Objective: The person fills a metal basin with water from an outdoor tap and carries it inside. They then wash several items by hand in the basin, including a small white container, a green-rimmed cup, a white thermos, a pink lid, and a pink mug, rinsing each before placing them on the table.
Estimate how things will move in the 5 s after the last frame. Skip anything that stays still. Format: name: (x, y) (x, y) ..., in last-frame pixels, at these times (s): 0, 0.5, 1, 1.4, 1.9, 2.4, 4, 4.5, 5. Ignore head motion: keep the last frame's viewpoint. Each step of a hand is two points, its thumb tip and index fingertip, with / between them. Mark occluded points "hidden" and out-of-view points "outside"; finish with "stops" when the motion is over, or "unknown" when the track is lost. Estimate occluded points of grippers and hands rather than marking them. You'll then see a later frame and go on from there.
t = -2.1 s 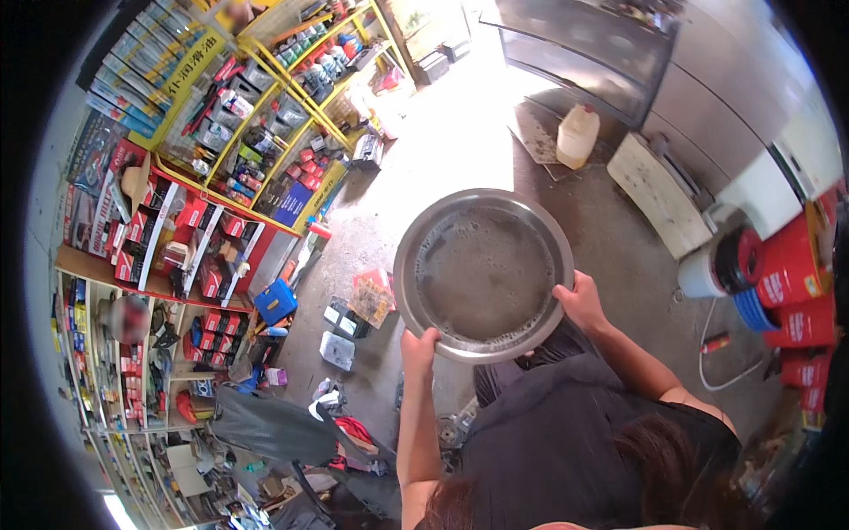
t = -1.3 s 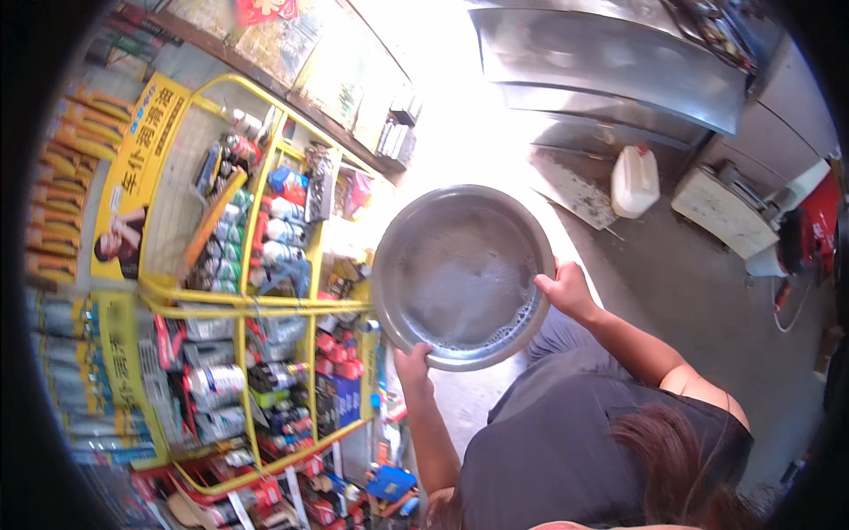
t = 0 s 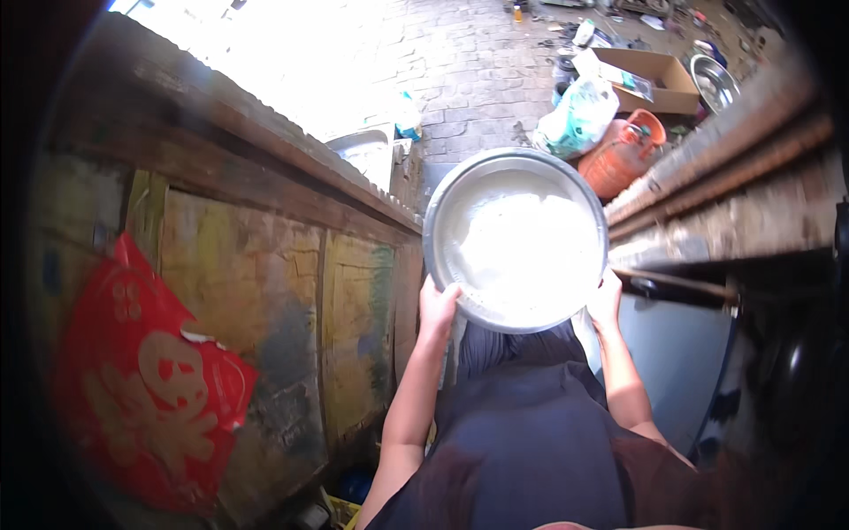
large metal basin: (515, 241) (549, 109) (562, 83) (471, 40) (324, 43) (344, 64) (353, 150) (336, 134) (320, 130)
left hand: (455, 289)/(450, 271) (495, 123)/(488, 107) (524, 84)/(526, 79) (452, 62)/(456, 63) (336, 64)/(342, 61) (355, 82)/(356, 86) (343, 176)/(334, 181) (366, 169)/(355, 175) (407, 172)/(403, 177)
right hand: (589, 270)/(584, 272) (599, 150)/(598, 148) (588, 104)/(592, 108) (487, 29)/(493, 30) (299, 31)/(300, 29) (357, 42)/(360, 45) (370, 139)/(372, 143) (358, 119)/(358, 124) (345, 118)/(345, 122)

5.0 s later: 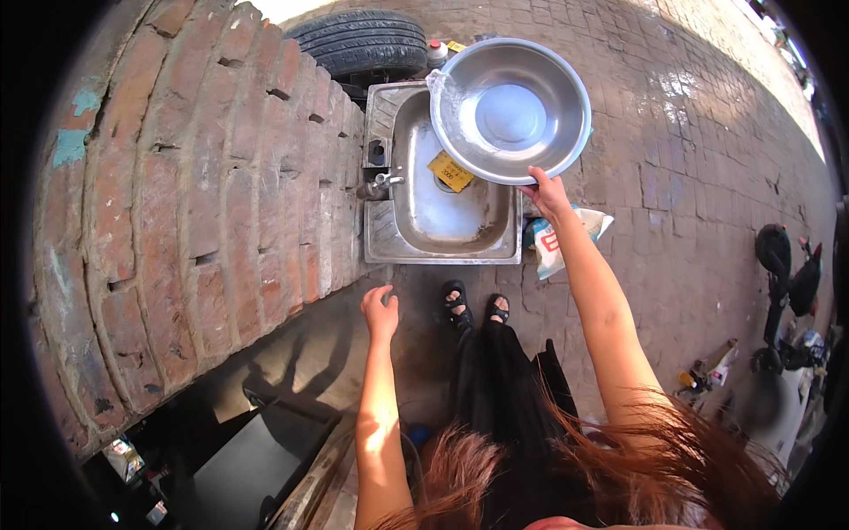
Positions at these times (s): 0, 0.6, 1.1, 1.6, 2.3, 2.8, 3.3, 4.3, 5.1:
large metal basin: (509, 111) (482, 131) (446, 139) (512, 190) (463, 151) (464, 164) (455, 184) (505, 137) (457, 141)
left hand: (394, 298)/(389, 287) (430, 253)/(426, 243) (440, 204)/(431, 196) (439, 209)/(433, 195) (394, 159)/(390, 160) (411, 188)/(418, 188) (410, 196)/(407, 193) (401, 189)/(396, 169) (396, 172)/(391, 169)
right hand: (528, 169)/(524, 164) (512, 186)/(508, 182) (458, 167)/(464, 169) (497, 164)/(496, 163) (483, 204)/(487, 198) (487, 222)/(500, 209) (480, 229)/(482, 228) (521, 188)/(520, 186) (507, 179)/(518, 152)

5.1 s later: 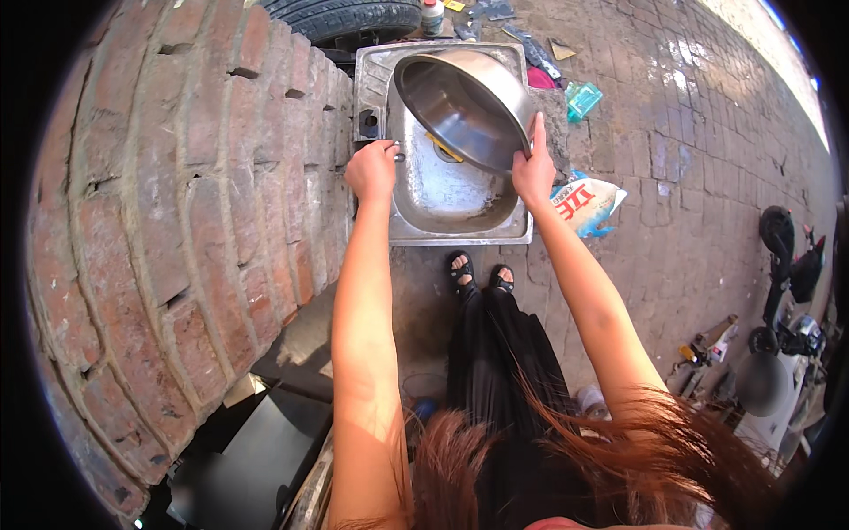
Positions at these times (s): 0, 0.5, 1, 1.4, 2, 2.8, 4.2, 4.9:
large metal basin: (464, 110) (454, 164) (458, 166) (461, 169) (456, 174) (467, 184) (464, 177) (462, 176)
left hand: (395, 147)/(389, 144) (390, 142)/(384, 143) (392, 167)/(359, 164) (428, 221)/(417, 216) (413, 218)/(391, 216) (377, 133)/(386, 147) (364, 135)/(378, 142) (361, 129)/(376, 141)
right hand: (522, 153)/(535, 123) (503, 196)/(504, 192) (507, 204)/(508, 198) (517, 194)/(517, 189) (511, 204)/(508, 193) (503, 236)/(507, 220) (507, 228)/(511, 209) (507, 223)/(512, 205)

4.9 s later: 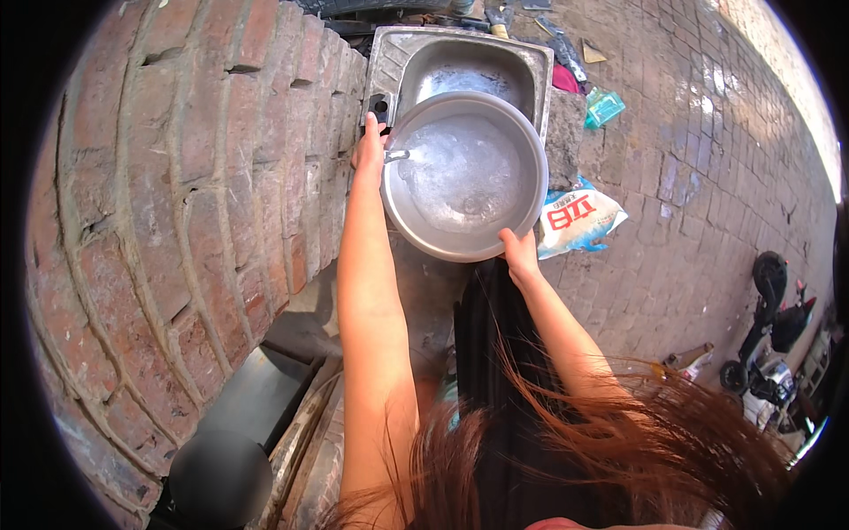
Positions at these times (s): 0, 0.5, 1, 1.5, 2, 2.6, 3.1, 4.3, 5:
large metal basin: (464, 176) (465, 178) (467, 179) (464, 178) (466, 173) (466, 172) (468, 170) (359, 360) (154, 369)
metal tap handle: (379, 143) (382, 142) (377, 143) (378, 143) (378, 142) (376, 143) (380, 152) (325, 288) hidden
left hand: (368, 116)/(382, 126) (381, 121)/(385, 132) (391, 151)/(369, 132) (391, 158)/(375, 140) (390, 158)/(377, 142) (391, 158)/(374, 134) (388, 161)/(399, 136) (348, 392)/(343, 376) (180, 397)/(180, 388)
right hand: (501, 231)/(508, 213) (508, 231)/(511, 214) (512, 224)/(513, 209) (513, 221)/(513, 207) (515, 216)/(515, 204) (514, 213)/(514, 201) (518, 212)/(517, 202) (426, 376)/(426, 369) (150, 365)/(155, 359)

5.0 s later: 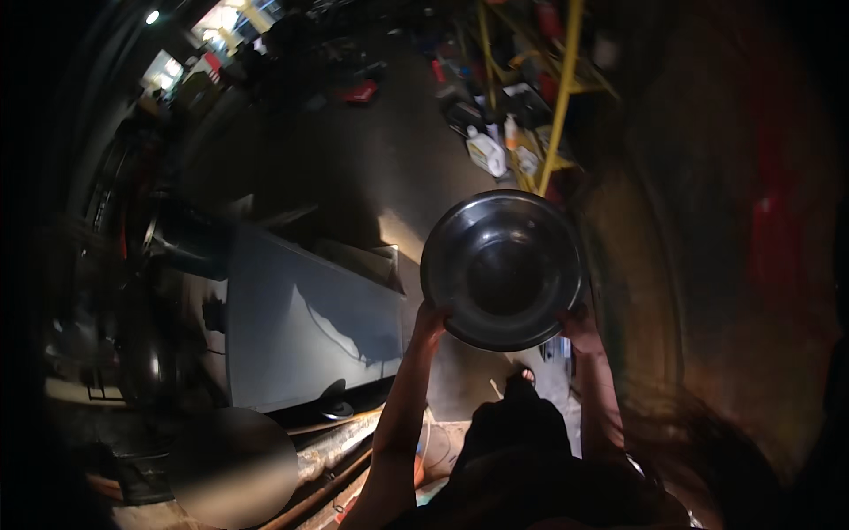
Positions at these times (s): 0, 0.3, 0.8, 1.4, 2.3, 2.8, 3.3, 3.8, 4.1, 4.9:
large metal basin: (501, 270) (441, 138) (368, 60) (278, 66) (195, 104) (178, 115) (165, 120) (164, 116) (169, 108) (198, 73)
left hand: (452, 307)/(450, 295) (395, 161)/(398, 156) (340, 85)/(343, 85) (264, 84)/(265, 88) (191, 120)/(192, 121) (175, 132)/(175, 132) (162, 136)/(162, 138) (160, 131)/(160, 132) (164, 122)/(164, 123) (194, 79)/(196, 78)
right hand: (558, 309)/(553, 308) (507, 166)/(505, 161) (410, 53)/(413, 54) (302, 53)/(303, 56) (209, 95)/(210, 97) (187, 109)/(188, 111) (173, 117)/(175, 118) (171, 116)/(172, 117) (173, 109)/(175, 109) (198, 79)/(198, 80)

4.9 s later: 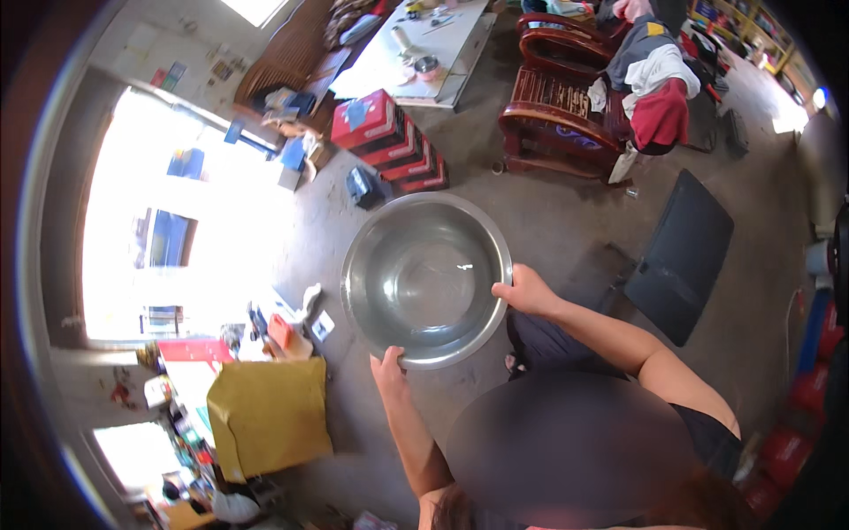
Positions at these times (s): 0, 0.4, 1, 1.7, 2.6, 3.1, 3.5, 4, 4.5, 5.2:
large metal basin: (426, 281) (423, 128) (439, 39) (444, 36) (436, 36) stops
small white plastic stopper: hidden hidden hidden (413, 56) (414, 63) (414, 32) (432, 37) (433, 38) (430, 44) (422, 27)
small white cap with orange spot: hidden hidden (408, 64) (408, 64) (408, 64) (412, 38) (429, 35) (430, 26) (447, 46) (435, 37)
left hand: (399, 349)/(388, 337) (385, 181)/(381, 175) (412, 61)/(411, 60) (438, 52)/(434, 55) (420, 74)/(418, 85) (422, 42)/(414, 51) (443, 49)/(430, 50) (444, 47)/(437, 51) (440, 53)/(436, 58) (436, 38)/(431, 38)
right hand: (495, 289)/(500, 292) (475, 139)/(477, 143) (476, 51)/(481, 53) (478, 37)/(478, 38) (442, 21)/(444, 22) (392, 5)/(390, 10) (397, 2)/(396, 7) (431, 26)/(431, 27) (445, 48)/(447, 43) (437, 37)/(434, 38)

